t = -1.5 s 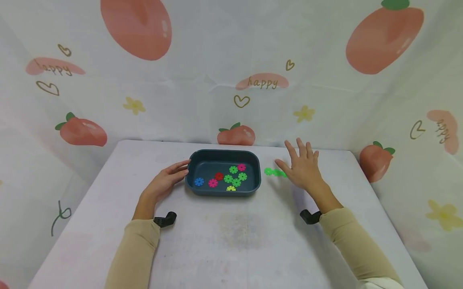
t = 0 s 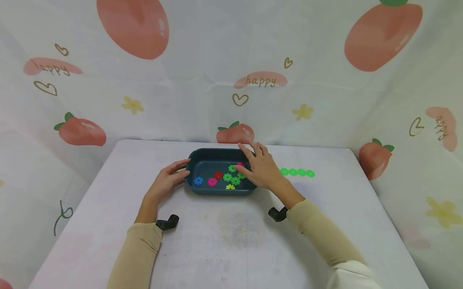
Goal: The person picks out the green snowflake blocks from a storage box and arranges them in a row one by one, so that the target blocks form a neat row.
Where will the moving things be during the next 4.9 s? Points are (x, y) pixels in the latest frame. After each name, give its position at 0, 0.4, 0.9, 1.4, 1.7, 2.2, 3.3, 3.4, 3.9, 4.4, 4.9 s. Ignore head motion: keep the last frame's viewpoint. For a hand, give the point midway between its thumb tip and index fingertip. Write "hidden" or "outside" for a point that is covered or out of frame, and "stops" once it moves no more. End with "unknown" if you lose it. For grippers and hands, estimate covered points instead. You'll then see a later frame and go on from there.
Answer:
green snowflake block: (227, 177) (227, 177) (227, 177) (227, 177) (227, 177) (227, 176) (225, 168) (226, 166) (231, 163) (241, 160) (254, 161)
right hand: (236, 156) (227, 158) (222, 160) (218, 167) (219, 171) (221, 175) (219, 170) (220, 168) (225, 162) (238, 160) (251, 157)

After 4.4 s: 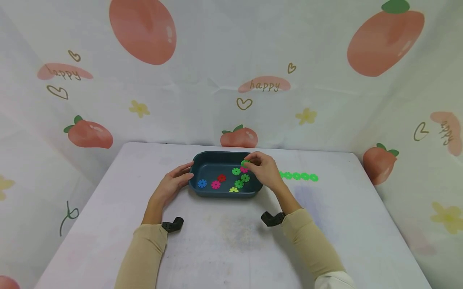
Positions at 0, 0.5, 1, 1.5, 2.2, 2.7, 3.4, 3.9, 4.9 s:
green snowflake block: (245, 163) (258, 164) (269, 165) (285, 169) (305, 172) (319, 174) (323, 177) (323, 177) hidden
right hand: (242, 163) (254, 160) (266, 162) (283, 167) (306, 170) (322, 172) (325, 176) (325, 174) (304, 159)

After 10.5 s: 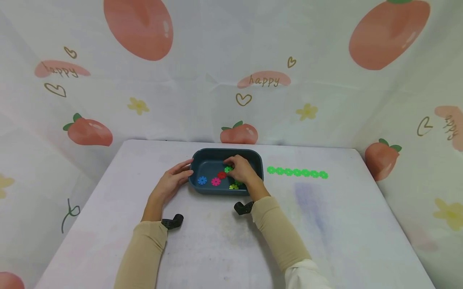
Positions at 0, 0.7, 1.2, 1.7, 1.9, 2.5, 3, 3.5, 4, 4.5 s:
green snowflake block: (229, 169) (228, 169) (227, 162) (231, 157) (235, 156) (248, 158) (258, 159) (273, 161) (288, 162) (303, 164)
right hand: (223, 169) (222, 170) (221, 163) (227, 156) (231, 155) (245, 156) (256, 157) (272, 158) (288, 160) (304, 162)

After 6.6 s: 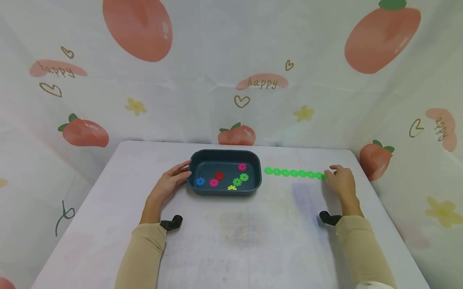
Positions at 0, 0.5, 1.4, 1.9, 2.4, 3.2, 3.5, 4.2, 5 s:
right hand: (330, 169) (320, 159) (298, 156) (284, 156) (267, 156) (245, 164) (236, 166) (227, 168) (223, 165)

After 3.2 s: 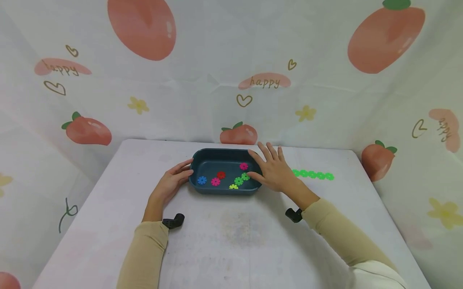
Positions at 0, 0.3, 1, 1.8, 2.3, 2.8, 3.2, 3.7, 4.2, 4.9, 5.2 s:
green snowflake block: (239, 181) (239, 181) (239, 181) (232, 179) (229, 178) (229, 177) (227, 174) (229, 165) (238, 163) (252, 161) (259, 162)
right hand: (247, 163) (238, 165) (229, 167) (225, 164) (224, 170) (225, 175) (225, 177) (224, 167) (234, 164) (250, 159) (258, 159)

